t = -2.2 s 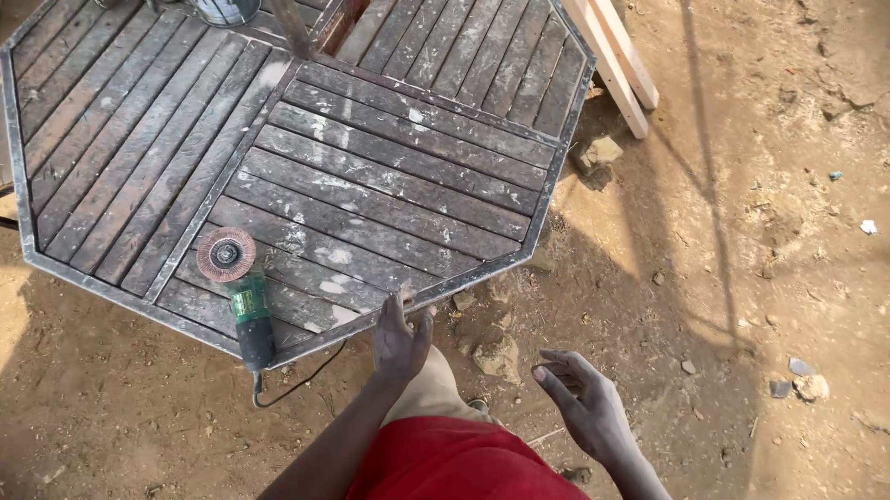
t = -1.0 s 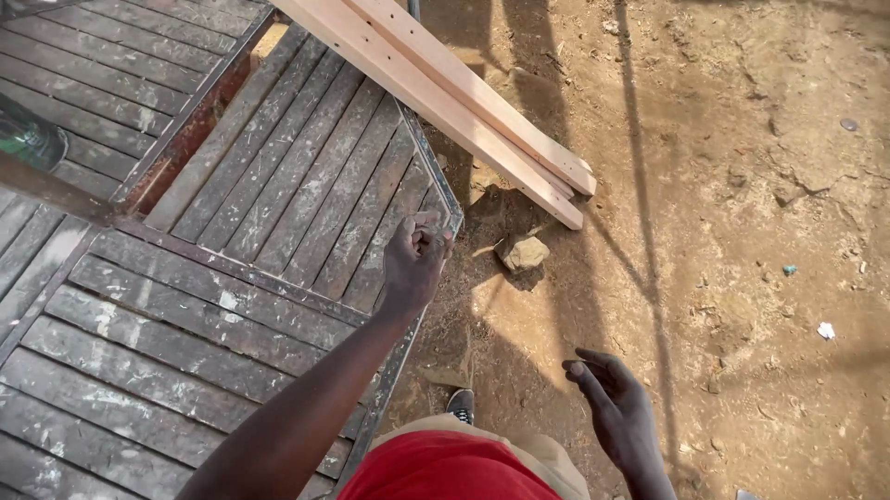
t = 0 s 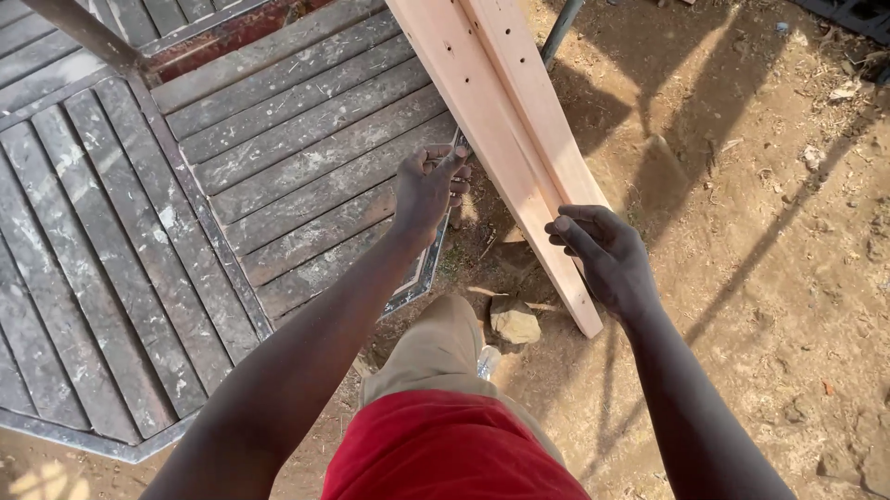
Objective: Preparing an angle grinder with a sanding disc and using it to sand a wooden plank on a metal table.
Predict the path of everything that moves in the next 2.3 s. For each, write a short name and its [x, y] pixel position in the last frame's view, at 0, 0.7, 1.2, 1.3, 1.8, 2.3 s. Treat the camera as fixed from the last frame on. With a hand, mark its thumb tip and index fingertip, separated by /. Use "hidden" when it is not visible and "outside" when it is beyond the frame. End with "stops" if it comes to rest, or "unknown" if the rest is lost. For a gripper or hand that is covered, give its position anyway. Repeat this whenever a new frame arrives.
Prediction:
long pale wooden plank: [459, 76] outside outside outside [437, 71] [491, 131]
left hand: [460, 143]/[454, 152] [434, 18]/[430, 39] [439, 61]/[437, 66] [455, 61]/[444, 61] [589, 142]/[520, 132] [720, 284]/[602, 244]
right hand: [547, 221]/[554, 211] [478, 95]/[500, 85] [484, 125]/[495, 121] [494, 140]/[498, 139] [586, 260]/[577, 238] [618, 317]/[589, 282]

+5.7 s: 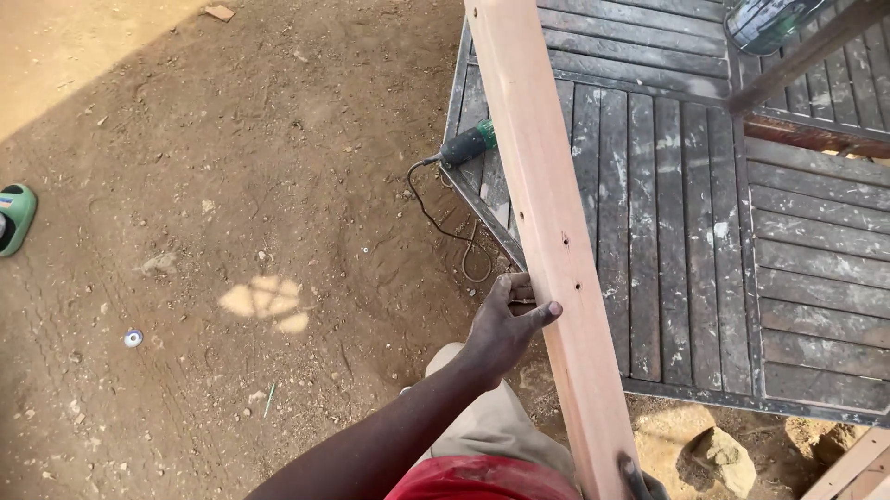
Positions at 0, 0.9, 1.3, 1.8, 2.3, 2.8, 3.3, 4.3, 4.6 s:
long pale wooden plank: [567, 299] [615, 187] [608, 152] [607, 147] [614, 167] stops
green angle grinder with sanding disc: [473, 142] [473, 142] [473, 142] [473, 142] [473, 142] [504, 135] [555, 7] outside outside
left hand: [562, 303]/[534, 285] [500, 184]/[498, 191] [519, 137]/[511, 149] [514, 94]/[508, 109] [413, 31]/[404, 34] [438, 43]/[432, 49] outside/[500, 25] outside outside

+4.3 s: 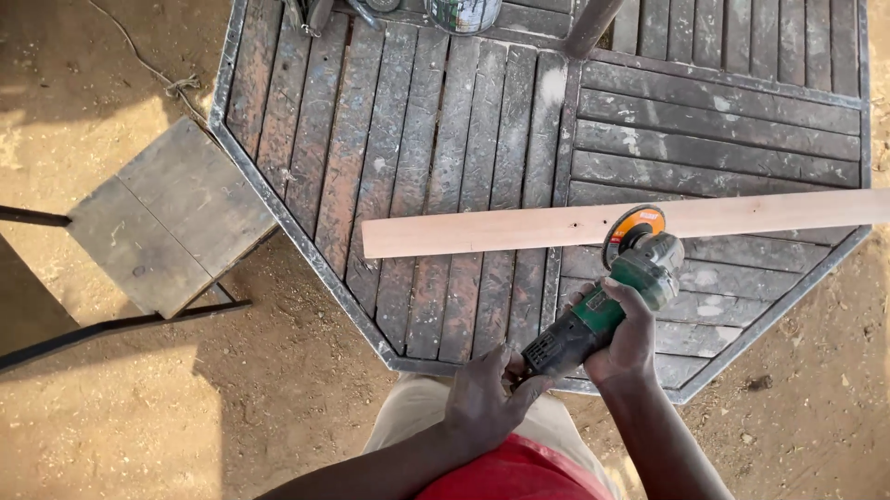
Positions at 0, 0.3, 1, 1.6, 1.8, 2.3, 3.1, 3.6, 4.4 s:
long pale wooden plank: [702, 217] [702, 217] [684, 234] [682, 240] [676, 237] [666, 240] [674, 238] [671, 241] [663, 242]
green angle grinder with sanding disc: [605, 306] [602, 303] [588, 316] [442, 330] [543, 320] [416, 324] [430, 328] [467, 337] [421, 339]
left hand: [549, 380]/[519, 368] [537, 391]/[520, 390] [388, 311]/[372, 265] [346, 306]/[372, 279] [354, 305]/[376, 278] [326, 255]/[373, 272] [324, 249]/[374, 276] stops
right hand: [602, 285]/[602, 286] [574, 301]/[584, 298] [554, 321]/[584, 321] [422, 357]/[456, 335] [510, 332]/[538, 331] [395, 349]/[430, 329] [414, 355]/[445, 333] [444, 361]/[475, 343] [407, 366]/[439, 341]

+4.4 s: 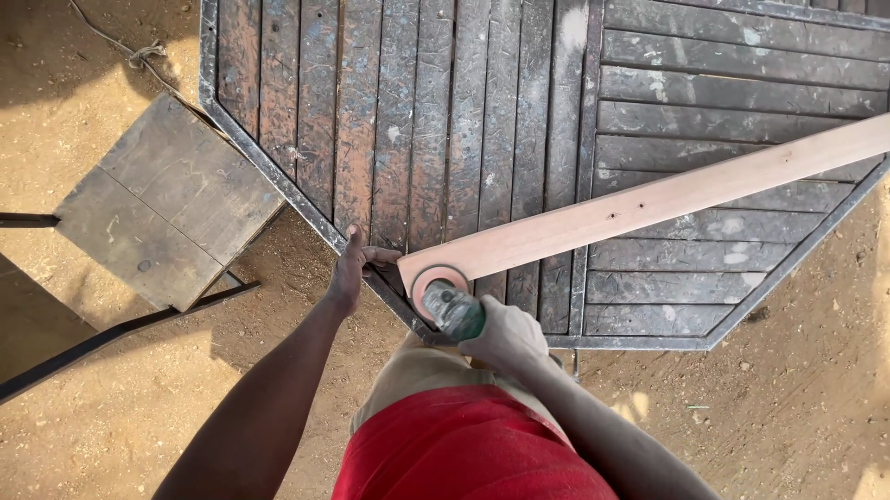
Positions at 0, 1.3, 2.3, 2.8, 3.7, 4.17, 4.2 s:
long pale wooden plank: [688, 192] [751, 170] [773, 166] stops
green angle grinder with sanding disc: [463, 317] [692, 259] [620, 274] [777, 227] [671, 229] [784, 237] [778, 235]
left hand: [352, 230]/[398, 252] [387, 241]/[398, 253] [420, 252]/[412, 252] [409, 255]/[403, 253] [533, 260]/[528, 214] stops
right hand: [455, 346]/[480, 316] [669, 255]/[689, 260] [612, 300]/[625, 280] [760, 224]/[775, 228] [648, 253]/[667, 243] [754, 239]/[771, 238] [752, 240]/[770, 238]

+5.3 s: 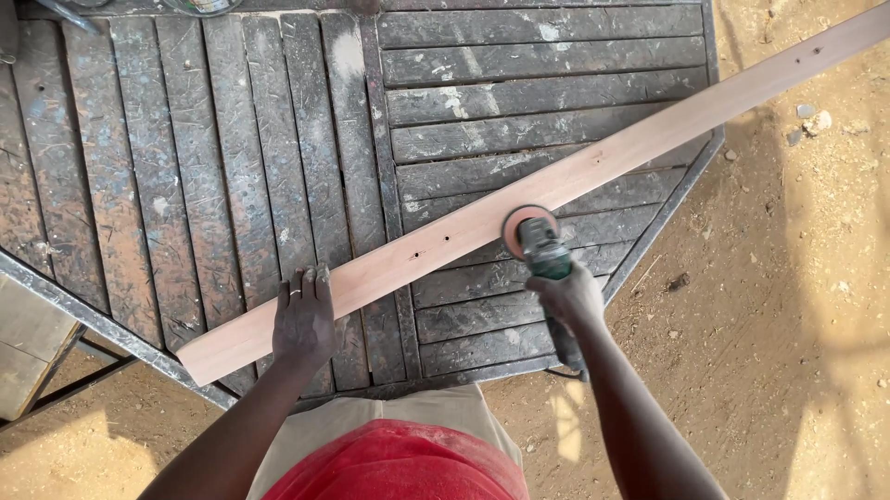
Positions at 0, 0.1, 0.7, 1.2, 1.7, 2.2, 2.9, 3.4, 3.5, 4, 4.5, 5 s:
long pale wooden plank: [577, 172] [576, 173] [550, 182] [505, 204] [423, 244] [425, 247] [406, 261] [384, 273] [384, 273] [384, 273] [427, 244] [437, 261]
green angle grinder with sanding disc: [551, 271] [591, 257] [384, 311] [476, 265] [287, 341] [349, 336] [406, 346] [250, 375] [286, 353] [226, 370] [404, 401] [410, 421]
left hand: [347, 322]/[321, 275] [340, 323]/[311, 284] [147, 336]/[185, 345] [102, 361]/[185, 342] [50, 374]/[161, 348] [65, 360]/[170, 344] [66, 360]/[172, 343] [30, 387]/[132, 358] [28, 397]/[131, 366] [39, 402]/[132, 375] [296, 345]/[266, 293] [260, 388]/[244, 341]
right hand: [524, 293]/[549, 282] [562, 267]/[588, 265] [373, 345]/[401, 316] [447, 292]/[479, 276] [259, 385]/[301, 350] [320, 373]/[361, 343] [379, 376]/[417, 353] [225, 417]/[272, 372] [266, 394]/[301, 364] [207, 416]/[250, 372] [367, 413]/[402, 403] [372, 435]/[405, 424]

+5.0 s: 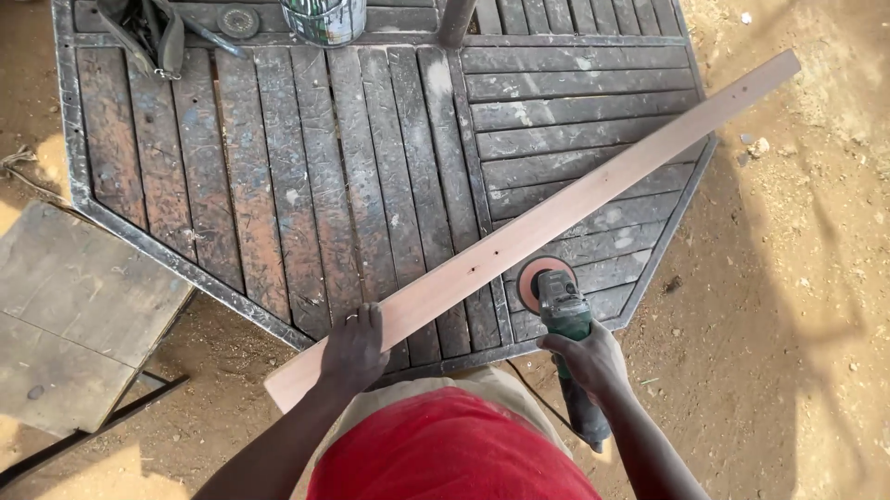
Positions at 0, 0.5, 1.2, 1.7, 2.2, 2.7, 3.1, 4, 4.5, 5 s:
long pale wooden plank: [584, 196] [461, 286] [451, 288] [463, 286] [471, 289] [469, 289] stops
green angle grinder with sanding disc: [567, 329] [568, 305] [442, 333] [470, 324] [567, 289] [436, 370] [579, 274] [583, 251] [556, 267] [526, 306]
left hand: [387, 351]/[375, 307] [180, 499]/[162, 460] [298, 425]/[267, 386] [295, 431]/[267, 390] [292, 427]/[263, 389] [289, 428]/[263, 390] [292, 425]/[266, 390] [298, 426]/[260, 388] [295, 431]/[259, 391] [286, 430]/[258, 398]
right hand: [540, 343]/[557, 339] [544, 317]/[571, 310] [434, 362]/[456, 336] [466, 356]/[484, 333] [549, 311]/[571, 297] [440, 398]/[455, 364] [562, 293]/[585, 280] [566, 272]/[586, 261] [549, 292]/[561, 275] [520, 331]/[533, 306]

